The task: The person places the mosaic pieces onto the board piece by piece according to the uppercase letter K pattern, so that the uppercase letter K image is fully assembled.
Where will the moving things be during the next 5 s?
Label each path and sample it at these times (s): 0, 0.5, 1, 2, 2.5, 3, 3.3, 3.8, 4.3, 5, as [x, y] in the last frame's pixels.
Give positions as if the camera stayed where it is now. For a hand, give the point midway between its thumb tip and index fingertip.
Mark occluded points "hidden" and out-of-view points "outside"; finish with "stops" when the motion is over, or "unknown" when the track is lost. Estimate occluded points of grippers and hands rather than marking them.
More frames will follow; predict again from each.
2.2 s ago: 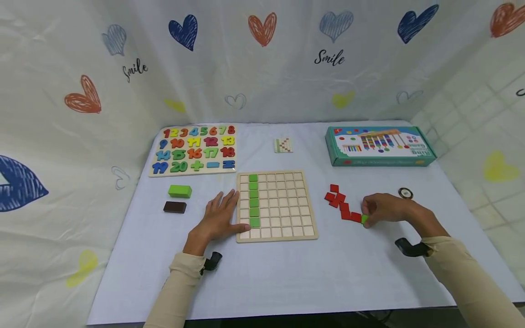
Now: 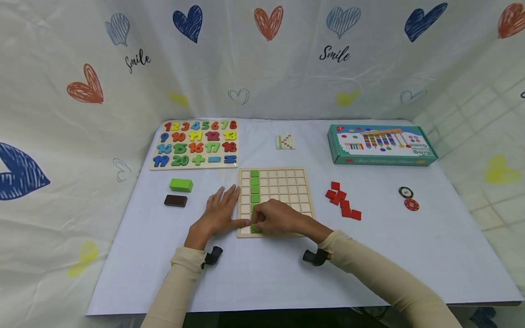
red square tile: [336, 186] [336, 186] [336, 186] [336, 186] [336, 186] [336, 185] [335, 185] [336, 185] [315, 173] [291, 174]
right hand: [261, 229] [263, 228] [264, 227] [321, 197] [348, 189] [344, 187] [344, 187] [345, 186] [323, 174] [299, 172]

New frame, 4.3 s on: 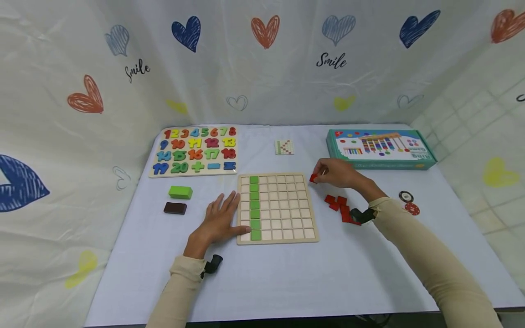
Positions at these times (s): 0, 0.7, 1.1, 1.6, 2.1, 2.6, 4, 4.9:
red square tile: [313, 178] [290, 179] stops
red square tile: [330, 200] [330, 200] [330, 200] [330, 200] [330, 200] [328, 198] [316, 188] [283, 186]
right hand: [322, 178] [298, 177] [297, 177] [304, 174] [336, 189] [339, 200] [325, 187] [292, 184]

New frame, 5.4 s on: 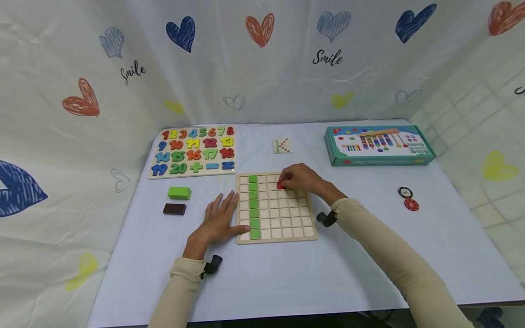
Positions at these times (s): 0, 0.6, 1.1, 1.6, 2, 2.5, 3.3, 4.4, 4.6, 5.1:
red square tile: [341, 198] [341, 198] [341, 198] [341, 198] [341, 198] [342, 197] [303, 188] [272, 195] stops
right hand: [287, 184] [298, 179] [341, 191] [350, 200] [350, 200] [349, 199] [311, 188] [280, 193] [280, 192] [295, 185]

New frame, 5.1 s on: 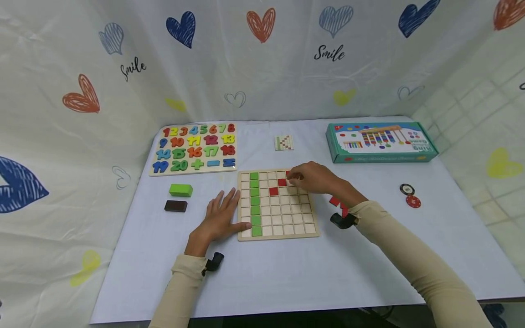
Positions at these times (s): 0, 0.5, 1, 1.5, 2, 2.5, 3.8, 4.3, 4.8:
red square tile: [357, 214] [357, 214] [357, 213] [355, 212] [354, 206] [354, 206] [305, 192] [268, 198] [265, 201]
right hand: [297, 182] [349, 199] [366, 213] [365, 214] [365, 209] [364, 209] [314, 194] [278, 199] [274, 201]

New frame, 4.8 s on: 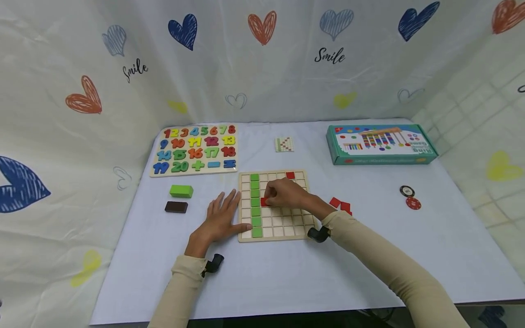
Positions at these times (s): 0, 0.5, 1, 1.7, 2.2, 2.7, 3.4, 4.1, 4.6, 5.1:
red square tile: [335, 202] [335, 202] [335, 202] [334, 202] [334, 202] [334, 202] [320, 193] [276, 212] stops
right hand: [274, 202] [273, 202] [292, 194] [344, 201] [342, 203] [341, 203] [328, 195] [285, 211] [284, 211] [310, 196]

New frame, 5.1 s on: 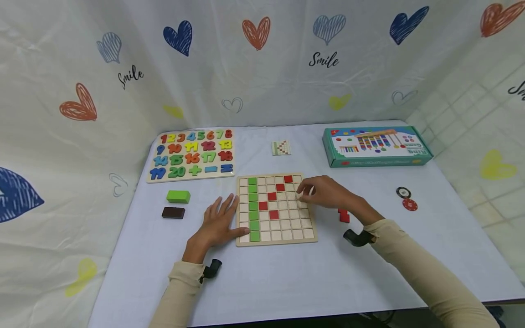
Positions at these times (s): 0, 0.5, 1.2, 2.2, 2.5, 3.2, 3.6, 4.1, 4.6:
red square tile: [342, 211] [342, 208] [341, 208] [342, 205] [341, 203] [294, 212] [286, 223] stops
right hand: [307, 198] [349, 213] [350, 213] [350, 210] [348, 204] [302, 214] [292, 223] stops

